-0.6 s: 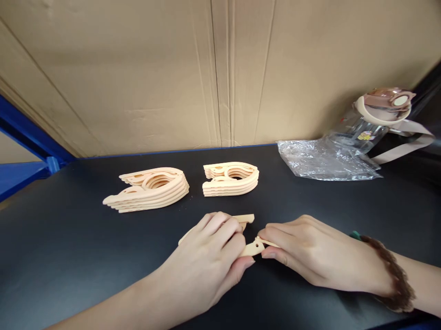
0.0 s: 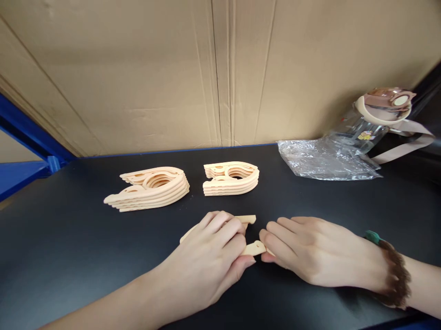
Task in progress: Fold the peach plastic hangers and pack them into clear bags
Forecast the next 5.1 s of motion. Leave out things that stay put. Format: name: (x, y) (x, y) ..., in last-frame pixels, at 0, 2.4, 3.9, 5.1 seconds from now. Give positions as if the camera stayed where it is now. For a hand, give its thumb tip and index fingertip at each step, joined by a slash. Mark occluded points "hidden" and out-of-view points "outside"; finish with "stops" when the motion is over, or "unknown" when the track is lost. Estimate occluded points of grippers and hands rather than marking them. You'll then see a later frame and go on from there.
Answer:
peach folding plastic hanger: (249, 238) (251, 255) (250, 245) (237, 170)
left hand: (251, 253)/(242, 260) (209, 237)/(229, 233) (254, 285)/(254, 216) (244, 180)/(244, 151)
right hand: (262, 254)/(275, 252) (289, 224)/(279, 237) (274, 292)/(244, 210) (272, 218)/(259, 200)

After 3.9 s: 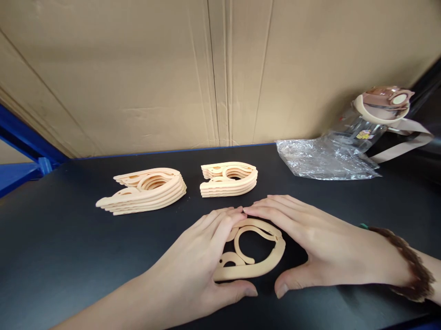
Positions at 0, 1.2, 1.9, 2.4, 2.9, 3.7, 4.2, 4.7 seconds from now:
peach folding plastic hanger: (248, 249) (235, 171) (231, 170) (230, 170) (230, 170) (230, 159) stops
short stack of peach hangers: (229, 182) (229, 182) (229, 182) (229, 182) (230, 182) (230, 170) stops
left hand: (253, 290)/(252, 218) (242, 181)/(242, 151) (221, 189)/(226, 150) (218, 188)/(227, 151) (215, 197)/(225, 148) (215, 186)/(226, 142) (148, 209)/(173, 151) (135, 202)/(166, 158)
right hand: (274, 298)/(242, 213) (270, 220)/(258, 201) stops

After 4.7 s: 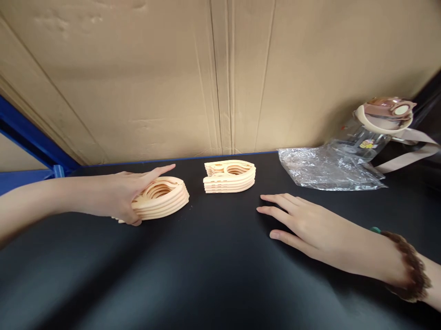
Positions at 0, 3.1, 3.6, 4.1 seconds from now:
tall stack of peach hangers: (156, 198) (167, 178) stops
clear plastic bag: (328, 170) hidden (276, 268) (264, 258)
left hand: (140, 210)/(171, 167) (187, 221)/(202, 219) (192, 214)/(198, 222) (206, 206)/(203, 198)

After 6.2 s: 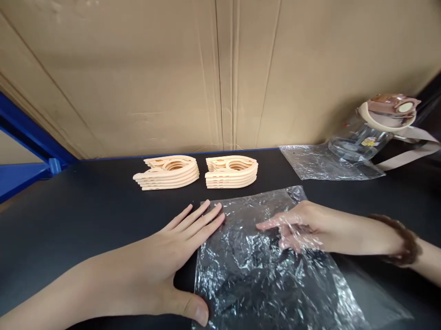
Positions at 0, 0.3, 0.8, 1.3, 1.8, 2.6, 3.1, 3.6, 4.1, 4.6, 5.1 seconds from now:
peach folding plastic hanger: (232, 165) (232, 165) (232, 165) (230, 165) (246, 156) (301, 221) (289, 223) (255, 223) (240, 222) (234, 225) (233, 224)
clear plastic bag: (272, 263) (272, 266) (261, 259) (259, 252) (259, 252) (259, 252) (259, 252) (258, 254) (253, 256) (259, 255) (263, 260)
left hand: (203, 321)/(222, 216) (208, 318)/(219, 210) (198, 308)/(205, 196) (191, 303)/(204, 199) (200, 298)/(204, 200) (202, 305)/(208, 203) (206, 307)/(208, 202) (211, 275)/(210, 200) (213, 241)/(215, 196) (217, 250)/(225, 206) (214, 244)/(224, 209)
right hand: (280, 246)/(253, 230) (279, 267)/(244, 239) (307, 240)/(281, 224) (233, 187)/(219, 150) (246, 173)/(233, 135) (303, 245)/(280, 195) (314, 235)/(295, 198) (287, 225)/(278, 185) (276, 223)/(266, 191) (270, 221)/(261, 190) (287, 198)/(275, 184)

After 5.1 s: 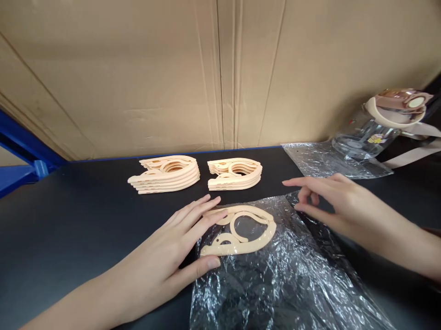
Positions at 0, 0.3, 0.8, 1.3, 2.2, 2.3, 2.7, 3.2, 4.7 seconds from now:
peach folding plastic hanger: (235, 168) (235, 168) (235, 168) (349, 207) (322, 276) (319, 285) (287, 300) (264, 303) (254, 295)
left hand: (221, 255)/(230, 214) (219, 253)/(228, 213) (216, 324)/(227, 226) outside/(227, 232) outside/(229, 231) outside/(228, 230) outside/(229, 230) outside/(228, 231) (210, 270)/(229, 227)
right hand: (297, 200)/(283, 185) (266, 180)/(255, 162) (236, 182)/(224, 151) (338, 223)/(322, 176) unknown

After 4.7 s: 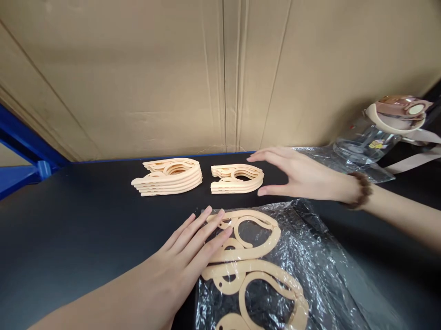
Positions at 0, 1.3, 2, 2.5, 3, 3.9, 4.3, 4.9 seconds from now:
peach folding plastic hanger: (237, 174) (329, 244) (273, 239) (254, 236) (250, 243) stops
left hand: (213, 275)/(233, 231) (226, 313)/(228, 221) (202, 222)/(215, 215) (206, 226)/(216, 227) (206, 226)/(219, 226) (214, 256)/(235, 222) (222, 268)/(241, 223) (231, 299)/(242, 224)
right hand: (258, 193)/(248, 162) (340, 266)/(322, 212) (316, 250)/(299, 204) (291, 242)/(280, 201) (286, 241)/(273, 204) (287, 243)/(276, 215) (289, 239)/(273, 215) (249, 192)/(239, 165)

